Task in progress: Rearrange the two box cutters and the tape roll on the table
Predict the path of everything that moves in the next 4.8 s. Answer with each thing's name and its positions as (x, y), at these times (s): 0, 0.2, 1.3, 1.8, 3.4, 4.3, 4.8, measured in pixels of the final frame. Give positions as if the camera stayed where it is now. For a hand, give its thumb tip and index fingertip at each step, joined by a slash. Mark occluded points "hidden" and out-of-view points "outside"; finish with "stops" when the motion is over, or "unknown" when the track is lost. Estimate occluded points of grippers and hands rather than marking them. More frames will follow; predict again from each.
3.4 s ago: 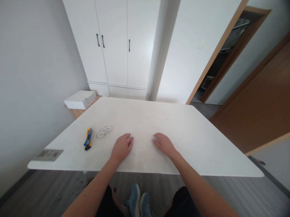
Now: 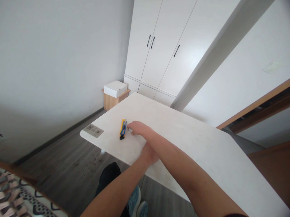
clear tape rolls: (130, 130) (130, 130) (177, 150) (178, 150) (214, 160) (217, 162) (217, 162)
left hand: (162, 144)/(163, 141) (160, 145)/(163, 141) (162, 148)/(161, 147) (162, 149)/(161, 147) (162, 148)/(161, 147) (160, 151)/(160, 150) unknown
right hand: (132, 134)/(128, 130) (131, 132)/(128, 130) (182, 162)/(177, 146) (190, 170)/(191, 157) (214, 169)/(213, 157) (118, 130)/(123, 127) (126, 127)/(128, 126)

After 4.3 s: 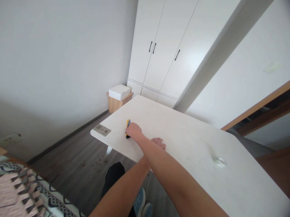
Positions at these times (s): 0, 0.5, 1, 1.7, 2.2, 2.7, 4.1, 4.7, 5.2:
yellow box cutter: (128, 127) (128, 128) (151, 130) (219, 171) (225, 174) stops
blue box cutter: (129, 124) (129, 124) (129, 124) (129, 124) (129, 124) (136, 123) (232, 185) stops
right hand: (124, 130)/(128, 127) (131, 127)/(133, 126) (158, 139)/(158, 136) (232, 181)/(225, 173) (189, 153)/(186, 152) (136, 127)/(137, 125) (187, 163)/(186, 157) (175, 158)/(177, 150) (175, 158)/(176, 150)

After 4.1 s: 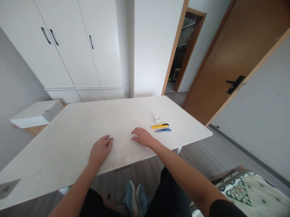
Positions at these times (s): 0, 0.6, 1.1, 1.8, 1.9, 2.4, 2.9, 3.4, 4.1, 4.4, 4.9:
yellow box cutter: (160, 126) (160, 126) (160, 126) (160, 126) (160, 126) (160, 126) (160, 126) (160, 126) (157, 128) (162, 123) (155, 119)
blue box cutter: (163, 130) (163, 130) (163, 130) (163, 130) (163, 130) (163, 130) (163, 130) (161, 130) (159, 127) (164, 124) (156, 118)
right hand: (133, 138)/(132, 134) (123, 143)/(124, 134) (123, 143)/(124, 134) (123, 143)/(124, 134) (123, 143)/(124, 134) (123, 143)/(124, 134) (125, 141)/(125, 135) (162, 130)/(159, 128) (163, 129)/(160, 127) (163, 126)/(162, 123) (156, 122)/(156, 117)

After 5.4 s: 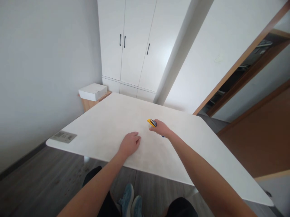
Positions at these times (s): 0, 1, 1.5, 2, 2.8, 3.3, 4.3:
yellow box cutter: (152, 124) (118, 119) (107, 121) (100, 129) stops
blue box cutter: (155, 124) (120, 119) (110, 122) (92, 130) stops
right hand: (150, 129)/(152, 125) (115, 125)/(119, 124) (103, 122)/(106, 121) (106, 118)/(111, 114) (169, 151)/(171, 142) stops

